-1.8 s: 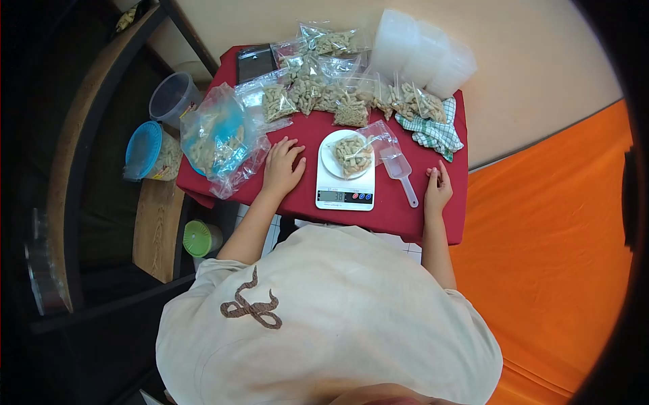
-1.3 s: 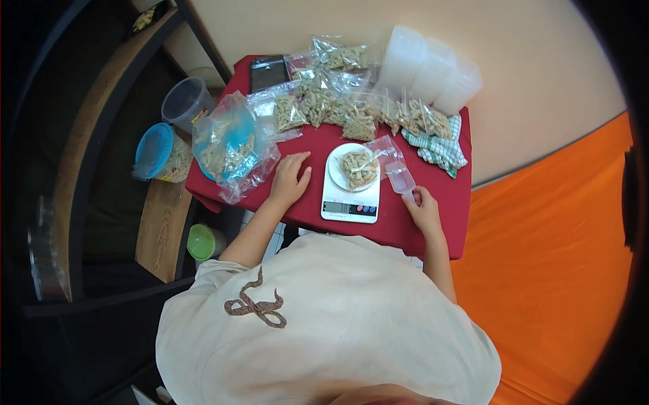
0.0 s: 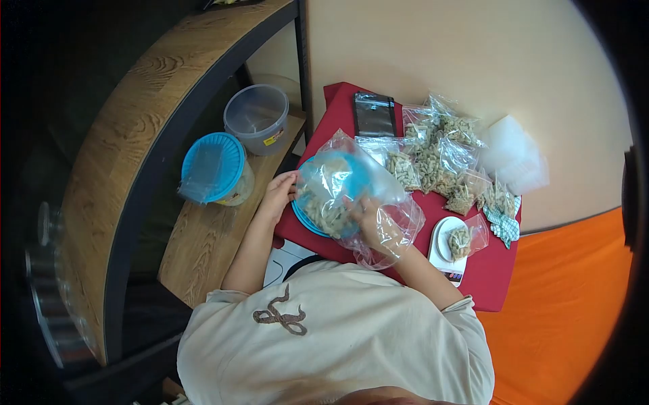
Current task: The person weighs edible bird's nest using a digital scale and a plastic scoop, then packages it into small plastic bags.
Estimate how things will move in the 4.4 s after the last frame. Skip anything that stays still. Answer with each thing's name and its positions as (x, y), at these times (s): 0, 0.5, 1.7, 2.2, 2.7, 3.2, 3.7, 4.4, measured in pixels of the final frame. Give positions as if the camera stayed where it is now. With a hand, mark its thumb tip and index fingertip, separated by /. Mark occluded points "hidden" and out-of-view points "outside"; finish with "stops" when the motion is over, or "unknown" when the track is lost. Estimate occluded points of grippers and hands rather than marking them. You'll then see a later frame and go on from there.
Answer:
translucent plastic scoop: (338, 200) hidden hidden hidden hidden (354, 197) (356, 201) hidden
left hand: (293, 176)/(300, 173) (296, 172)/(303, 171) (302, 169)/(304, 167) stops
right hand: (362, 221)/(347, 197) (342, 203)/(345, 198) (362, 196)/(358, 172) (358, 193)/(354, 173) (366, 226)/(349, 201) (370, 230)/(367, 207) (380, 238)/(383, 213) (364, 217)/(358, 208)

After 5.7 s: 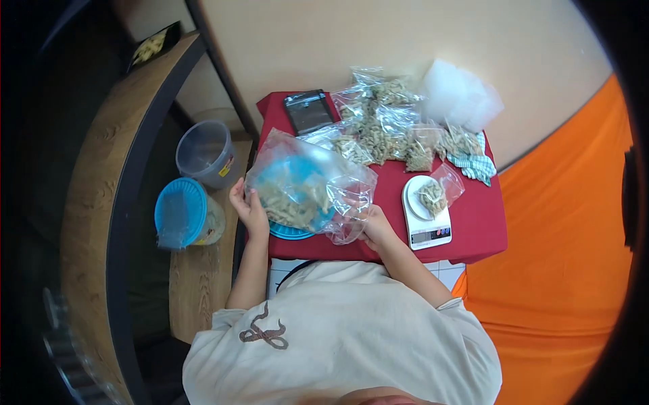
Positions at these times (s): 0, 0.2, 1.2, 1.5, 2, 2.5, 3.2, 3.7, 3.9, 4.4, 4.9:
translucent plastic scoop: (322, 197) (328, 200) (325, 206) (327, 209) (334, 196) (361, 187) (496, 188) (499, 192) (490, 189) (483, 198) (467, 191)
small zip bag of bird's nest: (438, 192) (438, 192) (438, 192) (438, 192) (438, 192) (438, 192) (449, 184) (443, 185) (443, 194) (431, 200) (421, 193)
left hand: (254, 190)/(243, 180) (285, 206)/(274, 194) (321, 218)/(328, 209) (326, 220)/(331, 213) (325, 217)/(327, 202) (331, 205)/(320, 184) (471, 199)/(463, 165) (467, 198)/(460, 170) (466, 206)/(469, 173) (457, 210)/(454, 177) (448, 203)/(441, 174)
right hand: (348, 213)/(342, 202) (352, 212)/(350, 216) (350, 212)/(340, 211) (345, 216)/(336, 211) (360, 204)/(355, 210) (386, 198)/(374, 189) (510, 208)/(504, 199) (515, 201)/(507, 197) (507, 189)/(500, 186) (497, 201)/(495, 198) (477, 184)/(480, 182)

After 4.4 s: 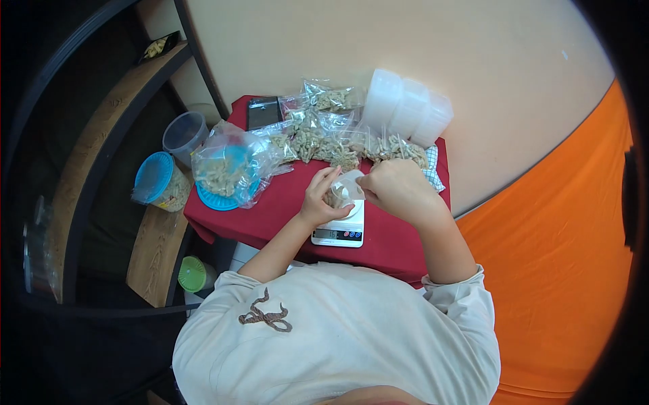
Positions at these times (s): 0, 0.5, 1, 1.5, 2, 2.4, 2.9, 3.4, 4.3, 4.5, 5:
translucent plastic scoop: (351, 184) (318, 169) (270, 175) (276, 173) (280, 175) (282, 172) (326, 171) (425, 216) (417, 210) (417, 208) (415, 213)
small zip bag of bird's nest: (336, 196) (323, 186) (296, 195) (302, 191) (302, 194) (305, 193) (303, 193) (358, 195) (350, 195) stops
left hand: (349, 205)/(341, 167) (334, 194)/(321, 162) (299, 199)/(274, 168) (300, 196)/(282, 165) (304, 200)/(290, 177) (303, 202)/(291, 179) (304, 201)/(292, 167) (361, 207)/(371, 176) (321, 213)/(309, 183) (307, 206)/(298, 185) (305, 207)/(301, 192)
right hand: (371, 190)/(371, 188) (331, 164)/(339, 163) (268, 178)/(270, 174) (279, 160)/(283, 164) (283, 158)/(286, 164) (287, 153)/(290, 160) (367, 156)/(356, 160) (456, 225)/(447, 222) (444, 220)/(436, 217) stops

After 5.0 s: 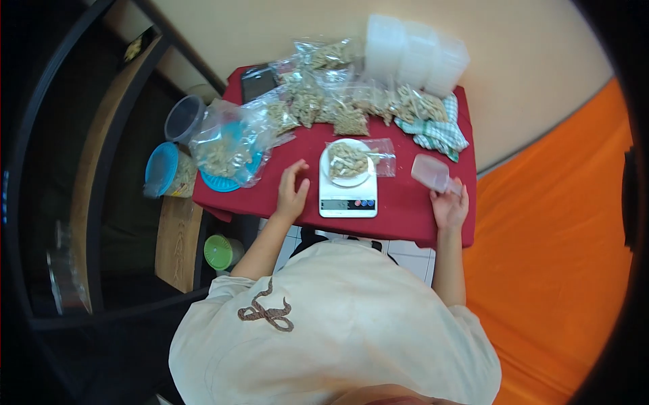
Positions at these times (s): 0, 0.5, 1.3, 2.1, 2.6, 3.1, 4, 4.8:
translucent plastic scoop: (434, 175) (258, 164) (220, 153) hidden hidden hidden (360, 162) (433, 158)
small zip bag of bird's nest: (357, 160) (357, 160) (357, 160) (357, 160) (357, 160) (357, 160) (357, 160) (373, 154)
left hand: (307, 179)/(302, 162) (202, 187)/(192, 175) (193, 141)/(195, 132) (197, 137)/(203, 129) (191, 132)/(198, 125) (188, 135)/(194, 128) (168, 138)/(153, 132) (386, 169)/(384, 131)
right hand: (466, 186)/(456, 179) (283, 164)/(276, 161) (229, 142)/(232, 146) (234, 152)/(235, 159) (240, 143)/(231, 152) (233, 141)/(224, 152) (403, 170)/(381, 178) (472, 162)/(458, 169)

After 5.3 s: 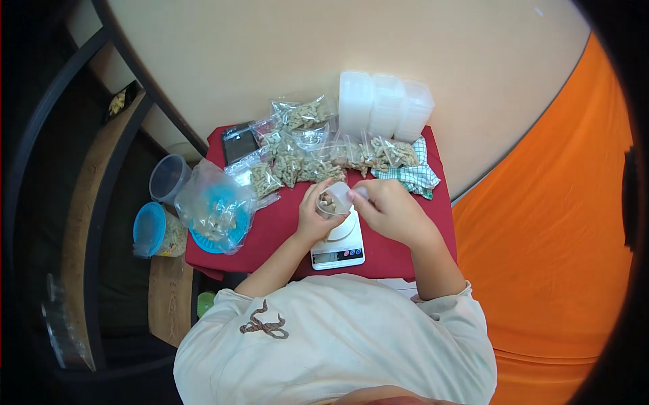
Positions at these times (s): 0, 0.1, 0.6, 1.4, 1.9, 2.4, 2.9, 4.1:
translucent plastic scoop: (342, 196) (328, 202) (393, 196) (433, 201) (425, 192) (250, 230) (224, 223) hidden
small zip bag of bird's nest: (328, 207) (324, 210) (341, 209) (359, 214) (345, 215) stops
left hand: (346, 212)/(331, 180) (339, 211)/(325, 180) (349, 221)/(345, 184) (369, 227)/(362, 183) (278, 220)/(258, 198) (151, 231)/(138, 221) (186, 215)/(182, 207) (191, 224)/(183, 210)
right hand: (356, 190)/(359, 197) (343, 207)/(346, 204) (445, 200)/(427, 209) (469, 203)/(460, 209) (465, 194)/(454, 200) (278, 238)/(271, 236) (235, 225)/(236, 219) (218, 222)/(220, 217)

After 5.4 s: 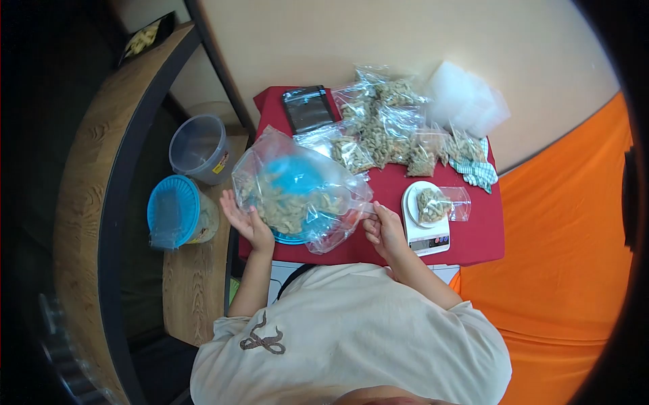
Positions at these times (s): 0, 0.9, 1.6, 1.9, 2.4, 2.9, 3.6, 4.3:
translucent plastic scoop: (333, 204) (493, 210) (503, 199) (517, 205) (512, 200) (506, 208) (483, 208) (474, 200)
small zip bag of bird's nest: (441, 205) (441, 205) (456, 200) (442, 204) (447, 195) (443, 200) stops
left hand: (252, 206)/(222, 197) (471, 219)/(470, 182) (475, 215)/(471, 183) (467, 209)/(461, 182) (461, 212)/(465, 182) (458, 217)/(459, 179) (405, 220)/(396, 201) (449, 218)/(445, 182)
right hand: (378, 202)/(368, 209) (515, 216)/(509, 220) (516, 185)/(510, 196) (531, 194)/(524, 201) (536, 199)/(531, 206) (529, 208)/(524, 215) (507, 210)/(501, 217) (500, 201)/(492, 207)

